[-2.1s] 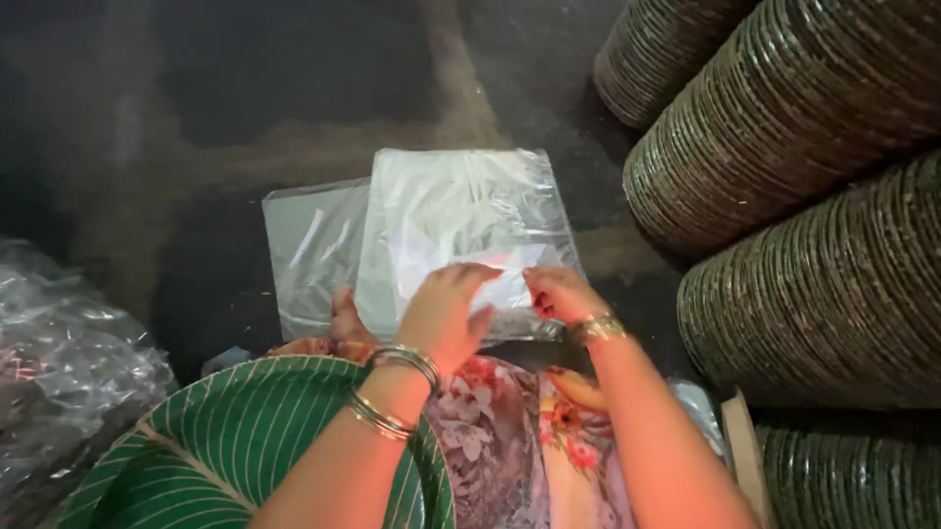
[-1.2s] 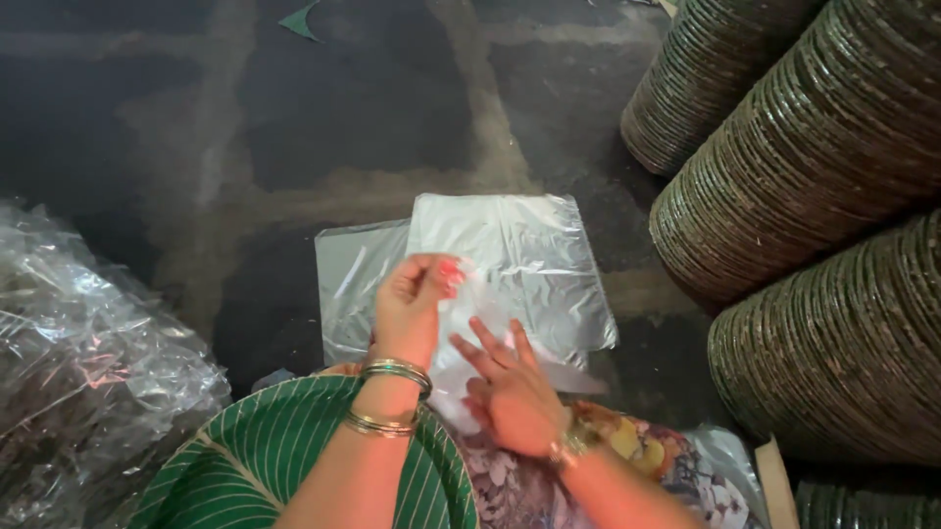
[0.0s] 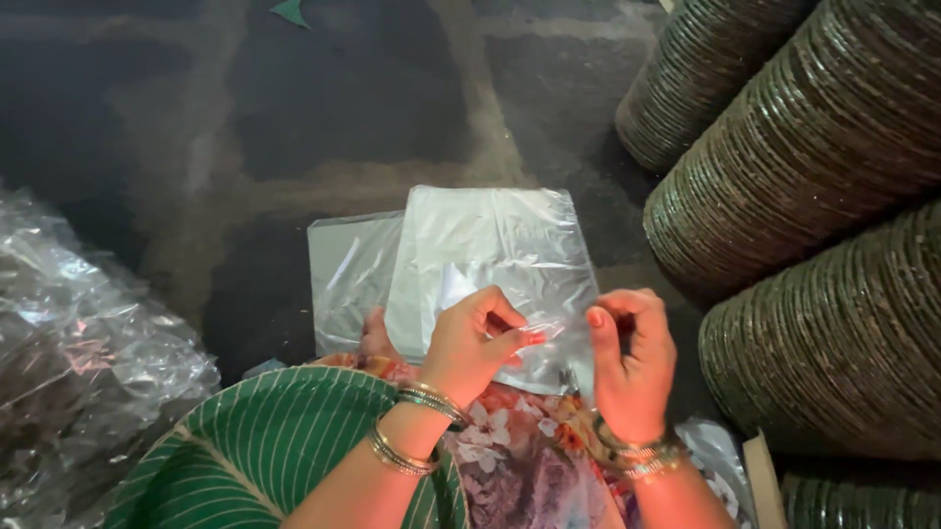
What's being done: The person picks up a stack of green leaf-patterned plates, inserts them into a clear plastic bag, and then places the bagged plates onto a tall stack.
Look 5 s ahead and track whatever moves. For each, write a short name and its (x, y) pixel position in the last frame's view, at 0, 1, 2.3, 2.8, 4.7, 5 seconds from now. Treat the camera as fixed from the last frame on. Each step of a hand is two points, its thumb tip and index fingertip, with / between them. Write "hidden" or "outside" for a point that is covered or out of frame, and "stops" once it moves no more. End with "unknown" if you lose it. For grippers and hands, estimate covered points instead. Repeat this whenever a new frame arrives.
stack of green leaf-patterned plates: (272, 482) (272, 482) (305, 523) (431, 446) hidden hidden
clear plastic bag: (522, 323) (544, 310) (296, 332) (433, 393) hidden hidden
stack of green leaf-patterned plates: (765, 485) (765, 485) (765, 485) (765, 485) (767, 480) (577, 464)
left hand: (524, 333)/(520, 330) (461, 295)/(452, 252) (167, 482)/(178, 409) (245, 489)/(287, 435) (308, 457)/(318, 402) (468, 442)/(478, 409)
right hand: (596, 310)/(604, 306) (648, 305)/(630, 275) (443, 388)/(410, 369) (598, 450)/(585, 416) outside outside

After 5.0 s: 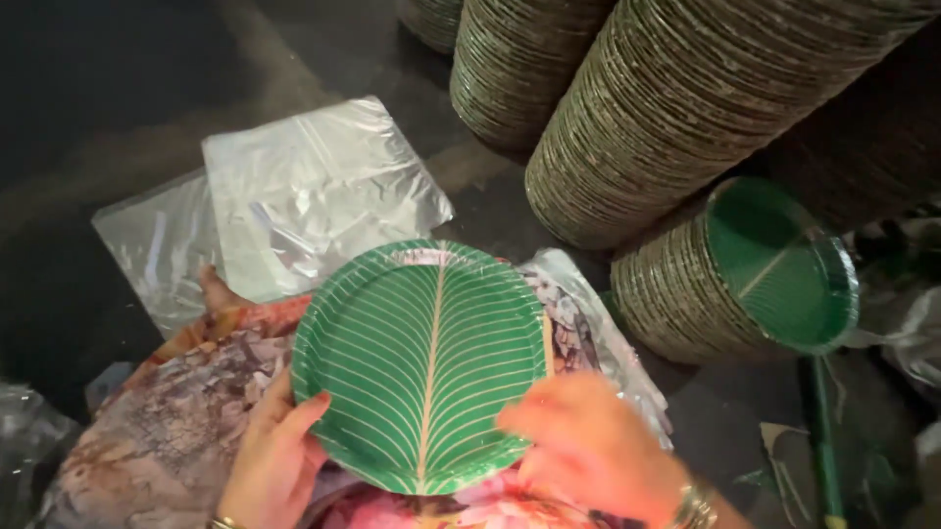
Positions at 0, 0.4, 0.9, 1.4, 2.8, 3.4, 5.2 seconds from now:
stack of green leaf-patterned plates: (423, 364) (368, 368) (325, 370) (328, 377) (327, 373) (306, 377) (267, 372)
small bunch of green plates: hidden (688, 225) (699, 227) (692, 223) (699, 224) (426, 304) (626, 235)
right hand: (533, 453)/(516, 410) (661, 258)/(668, 242) (649, 264)/(669, 248) (663, 250)/(668, 241) (678, 252)/(674, 234) (482, 427)/(492, 404) (678, 267)/(689, 249)

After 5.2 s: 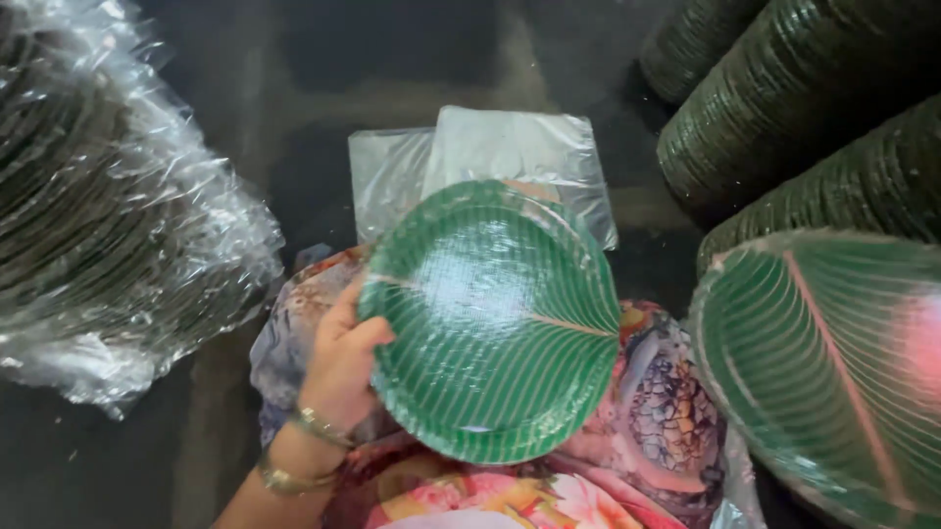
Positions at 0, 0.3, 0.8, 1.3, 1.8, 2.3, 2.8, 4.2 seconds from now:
stack of green leaf-patterned plates: (490, 323) (485, 314) (522, 329) (553, 378) (557, 381) (567, 402) (575, 409) (305, 359)
small bunch of green plates: (838, 375) (703, 317) (562, 364) (606, 415) (614, 417) (621, 436) (615, 446) hidden
left hand: (394, 335)/(398, 270) (353, 350)/(355, 285) (461, 403)/(489, 329) (488, 418)/(509, 386) (508, 432)/(526, 394) (505, 452)/(533, 432) (517, 468)/(541, 460) (478, 176)/(482, 153)
right hand: (898, 436)/(922, 424) (755, 383)/(764, 374) (696, 370)/(708, 349) (662, 401)/(709, 395) (685, 420)/(700, 429) (685, 425)/(674, 400) (681, 424)/(678, 420) (542, 275)/(563, 249)

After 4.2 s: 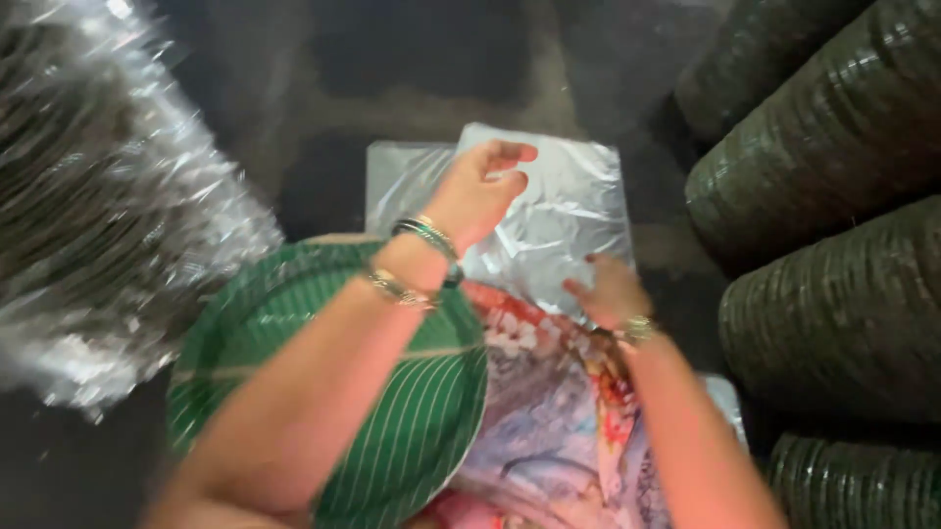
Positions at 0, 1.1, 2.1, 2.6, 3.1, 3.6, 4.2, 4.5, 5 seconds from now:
clear plastic bag: (544, 235) (606, 229) (576, 245) (578, 243) (575, 233) (563, 244) (570, 241) (573, 231) (622, 237)
left hand: (516, 179)/(523, 155) (594, 265)/(604, 194) (561, 261)/(566, 219) (563, 255)/(559, 257) (567, 261)/(547, 257) (554, 248)/(525, 245) (552, 235)/(561, 223) (558, 242)/(555, 200) (516, 205)/(522, 186)
right hand: (567, 285)/(592, 260) (636, 246)/(618, 243) (591, 259)/(600, 257) (580, 269)/(581, 263) (607, 245)/(622, 234) (617, 258)/(632, 240) (597, 266)/(600, 245) (627, 262)/(606, 230) (765, 256)/(768, 214)

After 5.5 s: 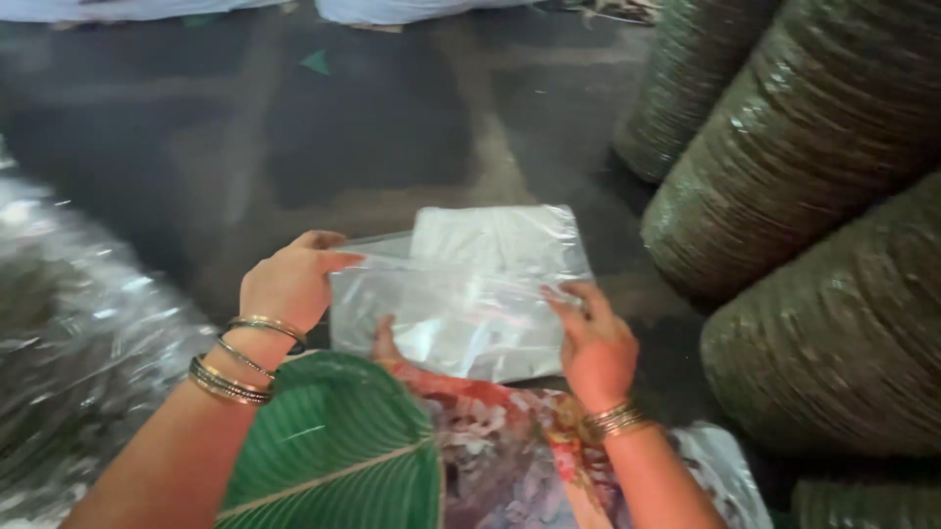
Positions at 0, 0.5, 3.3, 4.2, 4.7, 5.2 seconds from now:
stack of green leaf-patterned plates: (316, 463) (286, 526) hidden hidden hidden hidden
clear plastic bag: (448, 312) (305, 340) hidden hidden hidden hidden
stack of green leaf-patterned plates: hidden hidden outside outside (585, 455) (585, 459)
left hand: (319, 275)/(362, 266) (202, 451)/(213, 385) unknown
right hand: (576, 326)/(549, 288) (447, 381)/(422, 353) (779, 506)/(785, 473) (940, 476)/outside outside outside/(605, 527)

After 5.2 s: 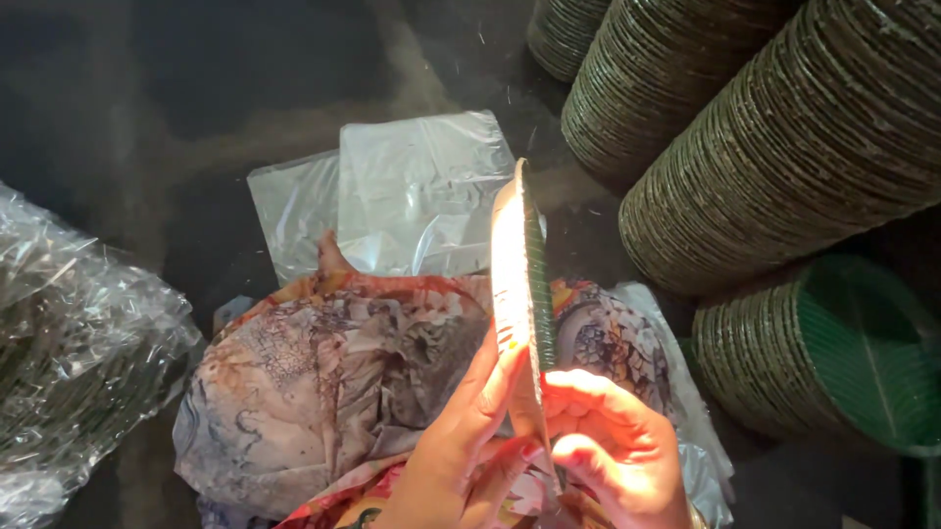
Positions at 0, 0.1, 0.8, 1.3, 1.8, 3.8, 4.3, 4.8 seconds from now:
stack of green leaf-patterned plates: (522, 309) (522, 309) (508, 296) (515, 313) (513, 315) hidden hidden (402, 322)
small bunch of green plates: (875, 353) (875, 353) (875, 353) (875, 353) (875, 353) (875, 353) (843, 240) (861, 174)
left hand: (522, 454)/(521, 354) (519, 454)/(521, 351) (496, 414)/(473, 310) (507, 421)/(488, 317) (517, 448)/(478, 316) unknown
right hand: (565, 440)/(549, 382) (557, 449)/(544, 391) (558, 447)/(538, 397) (546, 459)/(525, 400) (550, 449)/(530, 398) (754, 335)/(762, 327) (741, 337)/(757, 320) (796, 336)/(818, 313)

